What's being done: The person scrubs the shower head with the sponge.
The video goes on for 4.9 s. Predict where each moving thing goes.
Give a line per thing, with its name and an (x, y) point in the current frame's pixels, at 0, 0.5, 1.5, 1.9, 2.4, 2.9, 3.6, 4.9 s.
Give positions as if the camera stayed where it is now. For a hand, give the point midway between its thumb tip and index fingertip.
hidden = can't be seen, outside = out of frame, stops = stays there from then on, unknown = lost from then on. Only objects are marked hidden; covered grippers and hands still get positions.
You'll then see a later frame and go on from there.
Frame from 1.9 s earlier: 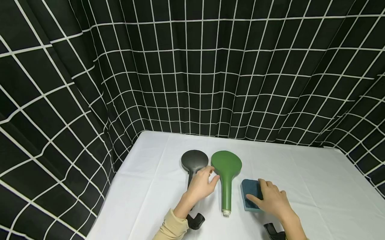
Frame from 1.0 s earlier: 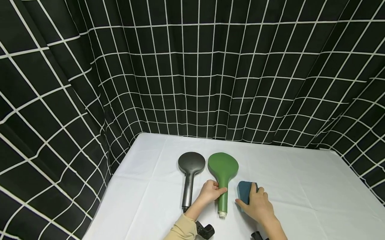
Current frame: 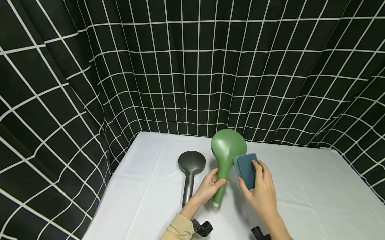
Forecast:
green shower head: (227, 156) (231, 166) (235, 156) (227, 166) (234, 156) (233, 142) (225, 152) (223, 153)
blue sponge: (247, 170) (233, 144) (257, 127) (228, 141) (252, 129) (220, 155) (241, 140) (238, 148)
left hand: (229, 176) (233, 176) (231, 175) (230, 173) (230, 174) (225, 170) stops
right hand: (250, 169) (235, 147) (257, 129) (233, 147) (254, 133) (226, 160) (243, 147) (242, 156)

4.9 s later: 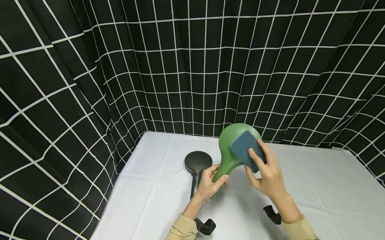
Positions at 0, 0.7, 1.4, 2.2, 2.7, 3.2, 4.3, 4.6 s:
green shower head: (231, 154) (228, 147) (230, 143) (229, 153) (237, 155) (229, 150) (239, 159) (241, 158)
blue sponge: (248, 149) (239, 157) (232, 160) (258, 142) (268, 136) (261, 149) (260, 133) (263, 134)
left hand: (231, 172) (230, 172) (228, 171) (230, 173) (229, 175) (223, 171) (226, 173) (227, 173)
right hand: (252, 157) (246, 165) (237, 169) (262, 149) (275, 140) (269, 151) (267, 133) (270, 133)

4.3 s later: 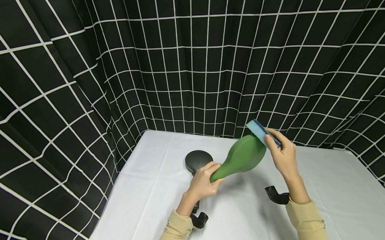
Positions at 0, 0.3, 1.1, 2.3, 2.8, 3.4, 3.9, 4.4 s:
green shower head: (241, 159) (242, 158) (243, 159) (230, 163) (234, 161) (225, 167) (237, 149) (227, 163)
blue sponge: (262, 133) (265, 134) (269, 136) (242, 148) (249, 142) (234, 155) (270, 141) (239, 147)
left hand: (227, 173) (228, 173) (228, 172) (225, 170) (225, 170) (226, 169) (228, 165) (235, 172)
right hand: (269, 133) (272, 133) (277, 136) (244, 154) (250, 147) (239, 159) (276, 144) (244, 153)

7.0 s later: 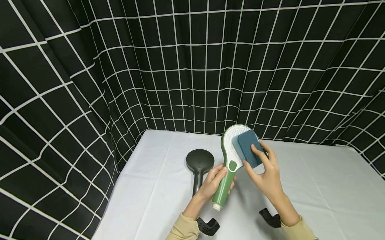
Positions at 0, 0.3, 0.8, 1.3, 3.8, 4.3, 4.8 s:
green shower head: (233, 157) (238, 159) (234, 160) (231, 164) (229, 142) (227, 144) (225, 149)
blue sponge: (248, 148) (261, 134) (244, 145) (233, 147) (225, 162) (227, 170) (216, 192)
left hand: (235, 168) (237, 170) (236, 169) (235, 170) (225, 163) (228, 163) unknown
right hand: (252, 155) (262, 142) (248, 150) (238, 151) (230, 173) (232, 180) (223, 198)

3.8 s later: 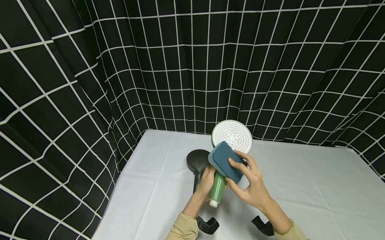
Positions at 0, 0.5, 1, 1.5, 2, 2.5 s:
green shower head: (230, 142) (227, 144) (225, 149) (223, 153) (224, 151) (224, 144)
blue sponge: (226, 162) (228, 169) (217, 191) (238, 153) (216, 202) (234, 159)
right hand: (231, 172) (233, 180) (224, 197) (240, 165) (224, 205) (236, 170)

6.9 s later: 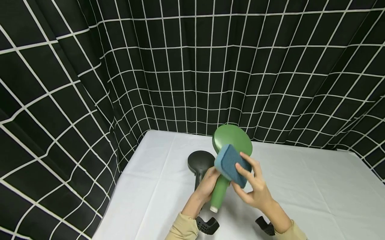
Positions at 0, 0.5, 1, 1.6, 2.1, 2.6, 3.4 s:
green shower head: (230, 143) (226, 153) (224, 142) (227, 153) stops
blue sponge: (232, 165) (222, 193) (234, 159) (222, 187) (244, 162) (218, 192) (223, 183)
right hand: (238, 175) (228, 200) (236, 171) (227, 198) (245, 175) (224, 201) (228, 194)

